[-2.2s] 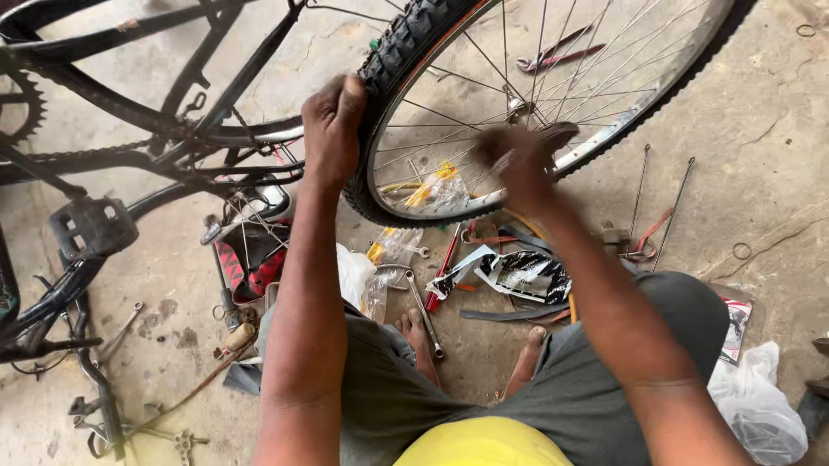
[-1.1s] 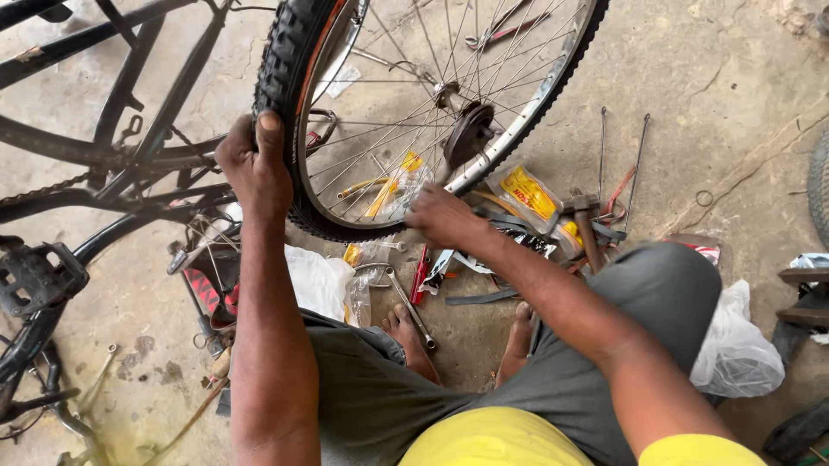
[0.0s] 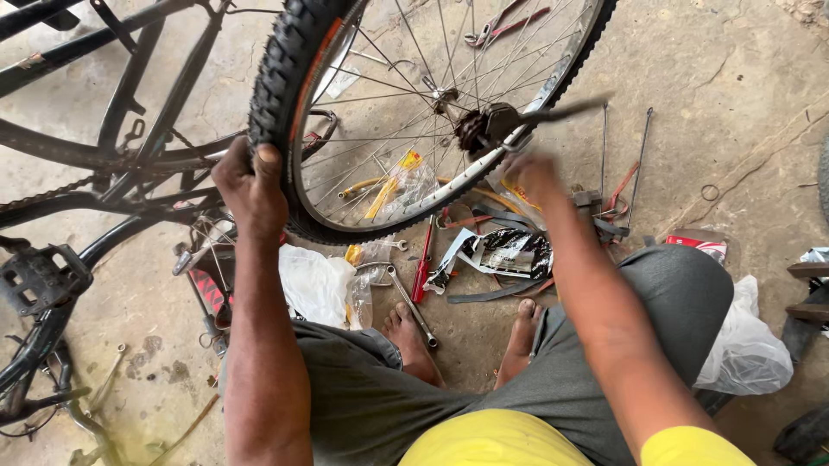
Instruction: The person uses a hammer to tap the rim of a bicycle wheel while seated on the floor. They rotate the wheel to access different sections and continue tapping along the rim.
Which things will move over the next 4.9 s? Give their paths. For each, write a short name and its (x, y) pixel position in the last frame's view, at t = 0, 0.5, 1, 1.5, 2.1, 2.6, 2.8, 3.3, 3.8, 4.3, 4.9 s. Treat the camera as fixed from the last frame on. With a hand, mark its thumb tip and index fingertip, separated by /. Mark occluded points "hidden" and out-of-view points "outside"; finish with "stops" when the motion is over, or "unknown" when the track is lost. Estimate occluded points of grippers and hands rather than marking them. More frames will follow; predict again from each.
bicycle wheel with knobby black tire: (444, 101) (460, 95) (435, 84) (434, 131) (423, 202) (418, 198) (416, 198) (428, 199) (428, 194) (439, 199) (417, 197)
long-handled freewheel remover tool: (525, 119) (432, 182) (571, 194) (632, 194) (633, 202) stops
left hand: (266, 149)/(273, 163) (304, 119)/(285, 150) (325, 119)/(297, 141) (431, 266)/(384, 254) (432, 417)/(382, 326) (408, 197)/(408, 188) (408, 203)/(409, 195) (405, 187)/(415, 169) (415, 191)/(413, 181) (419, 202)/(416, 180) (395, 205)/(398, 200)
right hand: (504, 150)/(498, 162) (398, 203)/(420, 193) (522, 179)/(532, 180) (509, 119)/(507, 135) (488, 205)/(499, 214) (508, 207)/(510, 220) (506, 214)/(502, 211) (492, 198)/(485, 202) (494, 199)/(499, 186) (498, 204)/(507, 202) (489, 207)/(494, 200)

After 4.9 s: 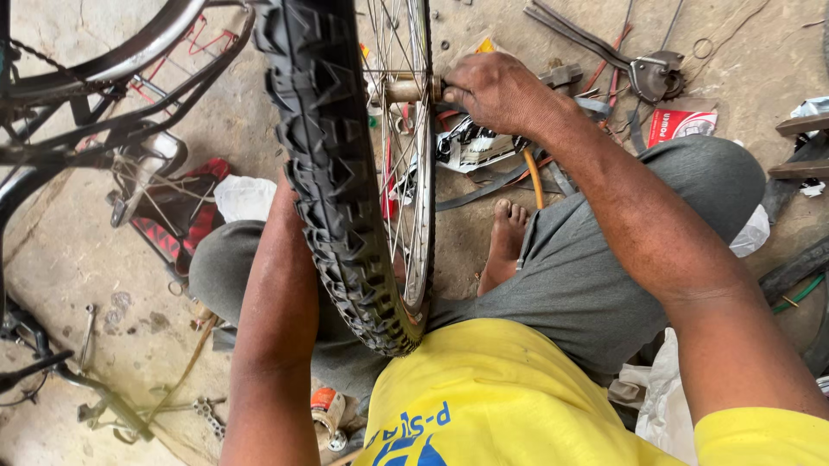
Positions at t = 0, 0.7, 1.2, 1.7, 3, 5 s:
bicycle wheel with knobby black tire: (363, 104) (471, 91) (465, 89) (473, 86) (478, 88) hidden
long clear and yellow plastic wrapper: (250, 207) (250, 207) (250, 207) (38, 96) outside (262, 83)
long silver spanner: hidden hidden hidden (106, 89) outside (717, 101)
left hand: (343, 120)/(346, 113) (334, 169)/(332, 179) (331, 196)/(324, 205) (165, 100)/(154, 98) (214, 7)/(217, 29) unknown
right hand: (448, 99)/(452, 90) (494, 111)/(503, 107) (471, 106)/(483, 97) (481, 90)/(477, 74) outside (684, 83)/(705, 72)

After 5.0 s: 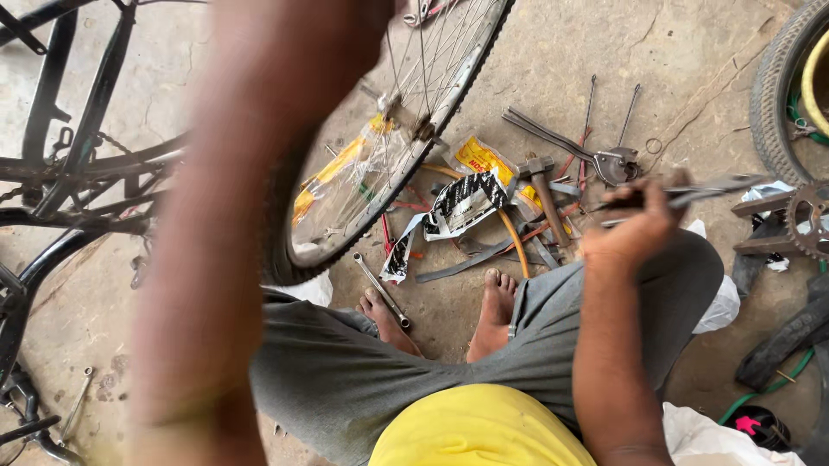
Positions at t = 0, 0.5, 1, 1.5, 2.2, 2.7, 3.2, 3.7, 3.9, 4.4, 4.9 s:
bicycle wheel with knobby black tire: hidden hidden (403, 122) (429, 169) (375, 181) (398, 191) (420, 186) (489, 184) (504, 182) (493, 180) (502, 183)
white plastic bag: (311, 290) (311, 290) (311, 290) (311, 290) (311, 290) (311, 290) (311, 290) (311, 290) (269, 270) (254, 280) (245, 277)
long silver spanner: (680, 195) (713, 217) (507, 209) (474, 227) (453, 229) (457, 221) (464, 202) (477, 204) (482, 205) (493, 207) (493, 212)
right hand: (650, 180)/(667, 172) (685, 200)/(702, 195) (489, 215)/(497, 209) (461, 240)/(464, 226) (455, 249)/(450, 219) (456, 246)/(465, 201) (447, 216)/(450, 190) (475, 238)/(481, 220) (480, 239)/(490, 226) (478, 234)/(490, 219) (476, 233)/(486, 216)

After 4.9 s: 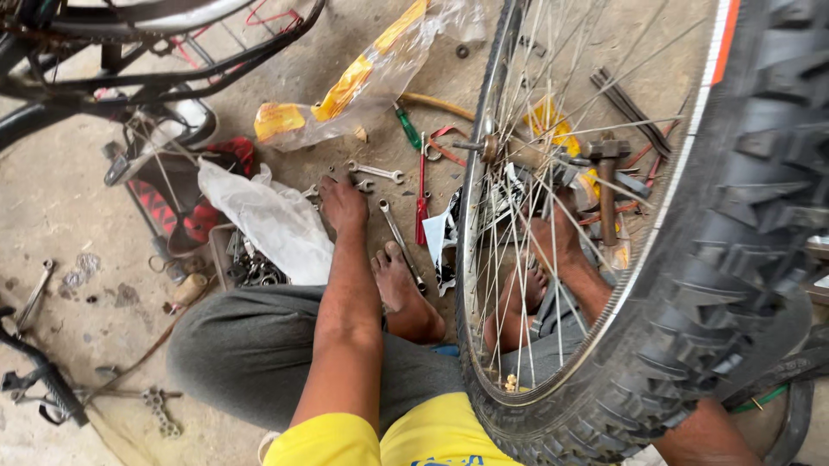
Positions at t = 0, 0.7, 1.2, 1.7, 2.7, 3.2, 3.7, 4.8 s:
steel spanner: (339, 186) (352, 170) (355, 101) (484, 97) (495, 105) (481, 105) (388, 133) (479, 182)
left hand: (353, 186)/(349, 178) (363, 165)/(354, 168) (387, 92)/(375, 89) (477, 39)/(509, 18) (509, 21)/(515, 27) (478, 36)/(477, 26) (391, 124)/(399, 120) (478, 197)/(475, 171)

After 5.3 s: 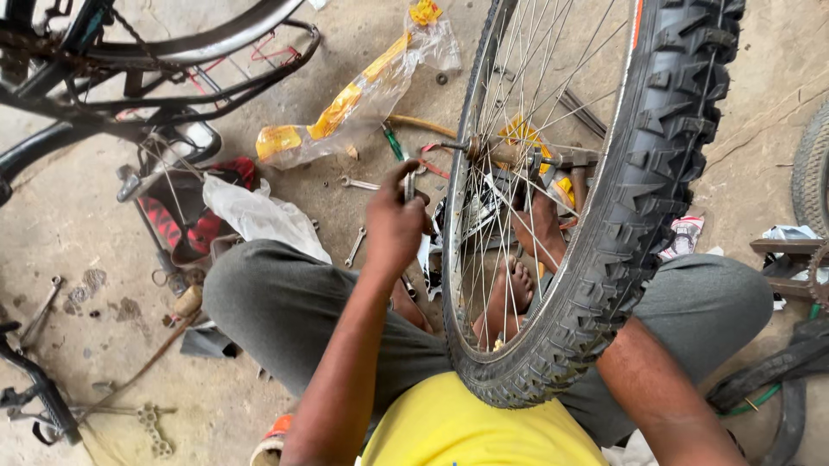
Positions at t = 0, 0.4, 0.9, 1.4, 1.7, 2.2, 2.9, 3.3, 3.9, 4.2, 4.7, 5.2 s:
bicycle wheel with knobby black tire: (538, 158) (537, 161) (532, 160) (530, 158) (529, 160) (501, 167) (454, 158) (440, 145) (435, 144) (473, 154) (508, 156) (530, 152)
long silver spanner: (530, 185) (527, 186) (523, 187) (527, 182) (528, 185) (515, 191) (496, 200) (493, 211) (487, 173) (505, 239) hidden hidden
steel spanner: (409, 189) (413, 175) (458, 184) (459, 173) (459, 174) (446, 170) hidden hidden hidden hidden (440, 168) (424, 159)
left hand: (419, 196)/(413, 164) (421, 188)/(419, 162) (462, 188)/(461, 172) (453, 182)/(450, 161) (458, 175)/(457, 160) (453, 176)/(445, 142) (440, 186)/(434, 187) (438, 196)/(434, 189) (433, 207)/(430, 183) (443, 185)/(439, 151) (444, 174)/(434, 131) (440, 155)/(425, 131)
right hand: (515, 212)/(520, 193) (519, 209)/(528, 190) (513, 208)/(522, 186) (509, 214)/(515, 196) (511, 211)/(514, 198) (515, 198)/(518, 178) (491, 214)/(493, 183) (489, 215)/(498, 195) (484, 181)/(493, 149) (494, 222)/(484, 215) (508, 194)/(504, 181) (521, 201)/(521, 190)

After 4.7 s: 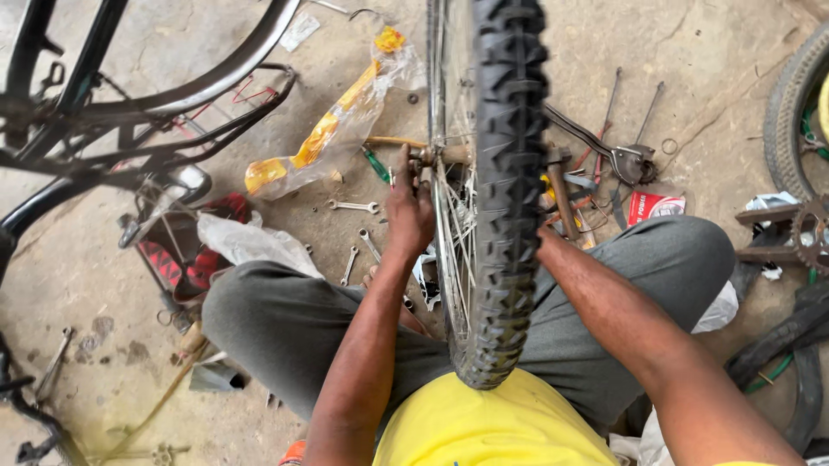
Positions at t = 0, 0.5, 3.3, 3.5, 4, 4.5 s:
bicycle wheel with knobby black tire: (477, 158) (497, 151) (496, 167) (503, 154) (495, 156) (489, 161)
long silver spanner: hidden hidden hidden hidden (696, 221) (671, 191)
steel spanner: (412, 179) (398, 173) (410, 187) (409, 177) (428, 183) (432, 193)
left hand: (417, 184)/(400, 145) (411, 167)/(394, 147) (420, 221)/(426, 203) (418, 217)/(420, 194) (433, 220)/(432, 191) (424, 227)/(427, 197)
right hand: (485, 194)/(480, 183) (502, 200)/(500, 189) unknown

